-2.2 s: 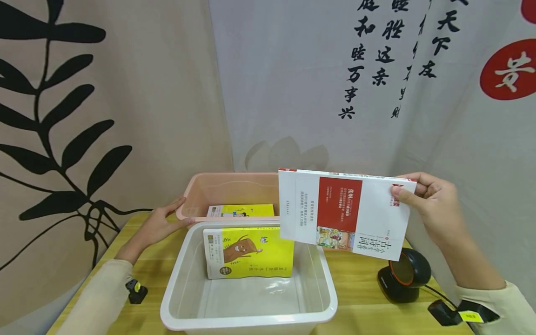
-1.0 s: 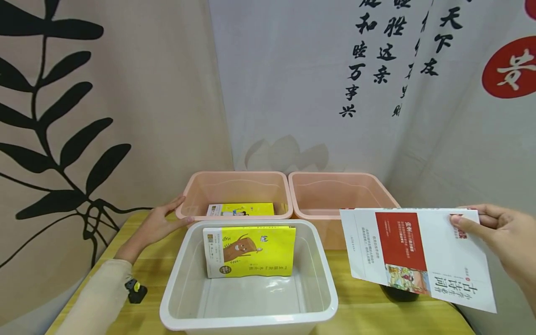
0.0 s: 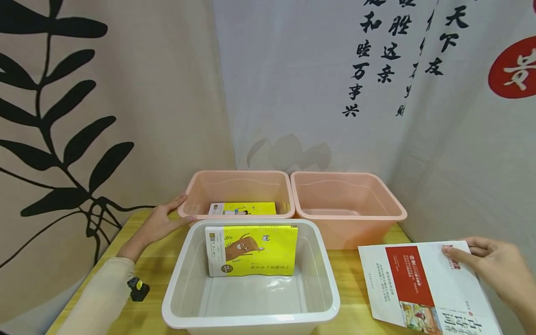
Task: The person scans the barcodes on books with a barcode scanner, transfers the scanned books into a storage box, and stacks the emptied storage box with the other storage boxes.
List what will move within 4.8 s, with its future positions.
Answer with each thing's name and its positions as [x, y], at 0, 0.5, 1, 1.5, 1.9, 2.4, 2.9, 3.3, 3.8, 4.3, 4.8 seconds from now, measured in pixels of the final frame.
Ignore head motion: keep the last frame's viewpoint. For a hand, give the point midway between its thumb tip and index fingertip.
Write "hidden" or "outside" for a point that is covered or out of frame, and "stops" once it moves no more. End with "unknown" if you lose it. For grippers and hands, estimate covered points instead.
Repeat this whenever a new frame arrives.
white book with red panel: [427, 290] [434, 296] [414, 258] [397, 220] [371, 193] [331, 177] [292, 169] [264, 169] [243, 181] [237, 193] [235, 200]
right hand: [438, 250] [448, 250] [448, 224] [433, 188] [407, 162] [363, 148] [323, 143] [294, 145] [269, 158] [261, 174] [257, 183]

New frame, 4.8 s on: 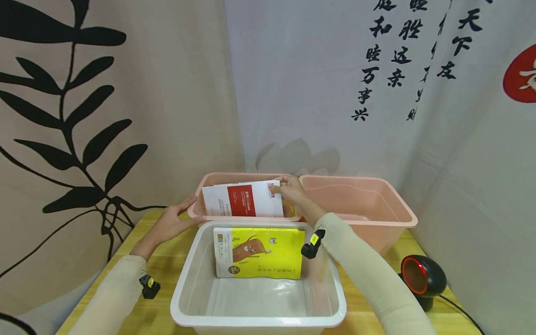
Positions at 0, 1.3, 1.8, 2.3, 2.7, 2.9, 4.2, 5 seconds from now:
yellow book with cartoon log: [259, 253] [259, 253] [259, 253] [259, 253] [259, 253] [259, 253] [257, 253] [267, 238]
right hand: [265, 185] [279, 196] [283, 215] [284, 229] [284, 234] [284, 238] [281, 234] [293, 212]

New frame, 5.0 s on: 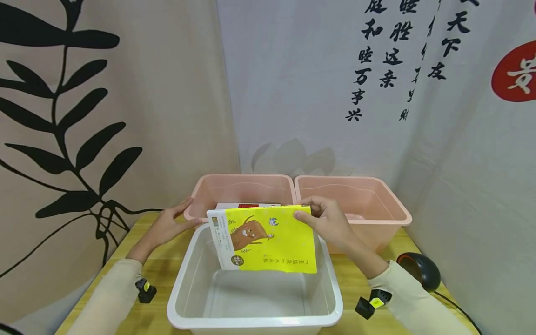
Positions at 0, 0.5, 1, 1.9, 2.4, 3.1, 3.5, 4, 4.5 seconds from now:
yellow book with cartoon log: [263, 239] [276, 225] [309, 217] [388, 223] [413, 250] [416, 288] [419, 297] [414, 283] [406, 246]
right hand: [289, 212] [307, 195] [342, 185] [425, 187] [442, 209] [434, 250] [432, 256] [435, 246] [440, 213]

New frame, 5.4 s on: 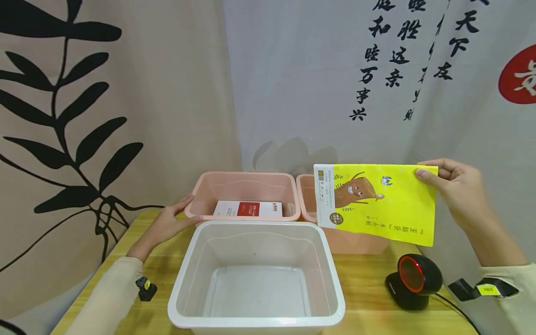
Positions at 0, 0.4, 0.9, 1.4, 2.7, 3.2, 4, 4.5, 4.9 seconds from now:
yellow book with cartoon log: [375, 202] [356, 185] [320, 182] [287, 178] [243, 196] [243, 200] [249, 200] [251, 208] [251, 208]
right hand: [411, 170] [389, 154] [350, 152] [315, 151] [264, 172] [263, 181] [272, 187] [281, 179] [288, 180]

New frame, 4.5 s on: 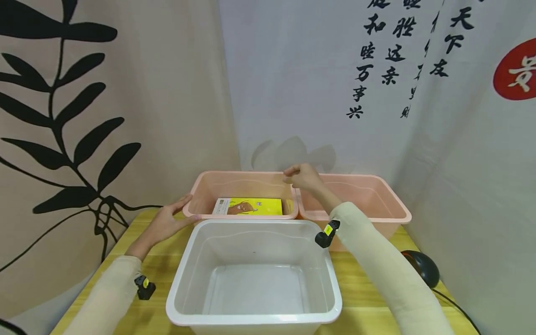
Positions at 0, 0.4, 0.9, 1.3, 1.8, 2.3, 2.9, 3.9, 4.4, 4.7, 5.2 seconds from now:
white plastic storage box: [254, 277] [254, 277] [254, 277] [254, 277] [254, 277] [254, 278] [254, 279] [269, 274] [290, 265] [308, 251] [322, 221]
left hand: [191, 204] [191, 204] [187, 205] [183, 225] [185, 251] [184, 255] [184, 257] [189, 250] [202, 234] [212, 216] [226, 181]
right hand: [278, 177] [285, 178] [303, 196] [318, 216] [325, 241] [323, 254] [320, 256] [339, 251] [364, 234] [385, 213] [402, 181]

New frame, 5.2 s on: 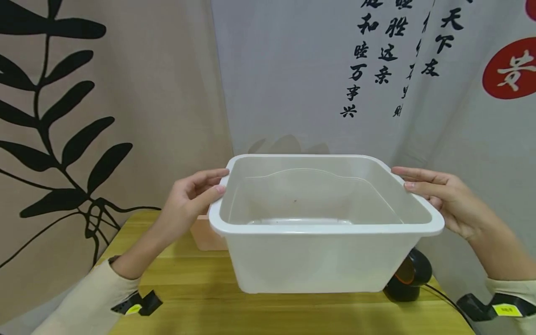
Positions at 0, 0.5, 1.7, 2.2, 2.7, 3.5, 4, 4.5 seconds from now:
white plastic storage box: [318, 221] [329, 191] [356, 168] [357, 165] [355, 173] [350, 185] [347, 192] [347, 194]
left hand: [221, 182] [241, 152] [288, 139] [295, 141] [296, 151] [293, 171] [293, 178] [294, 183]
right hand: [396, 179] [396, 157] [408, 139] unknown

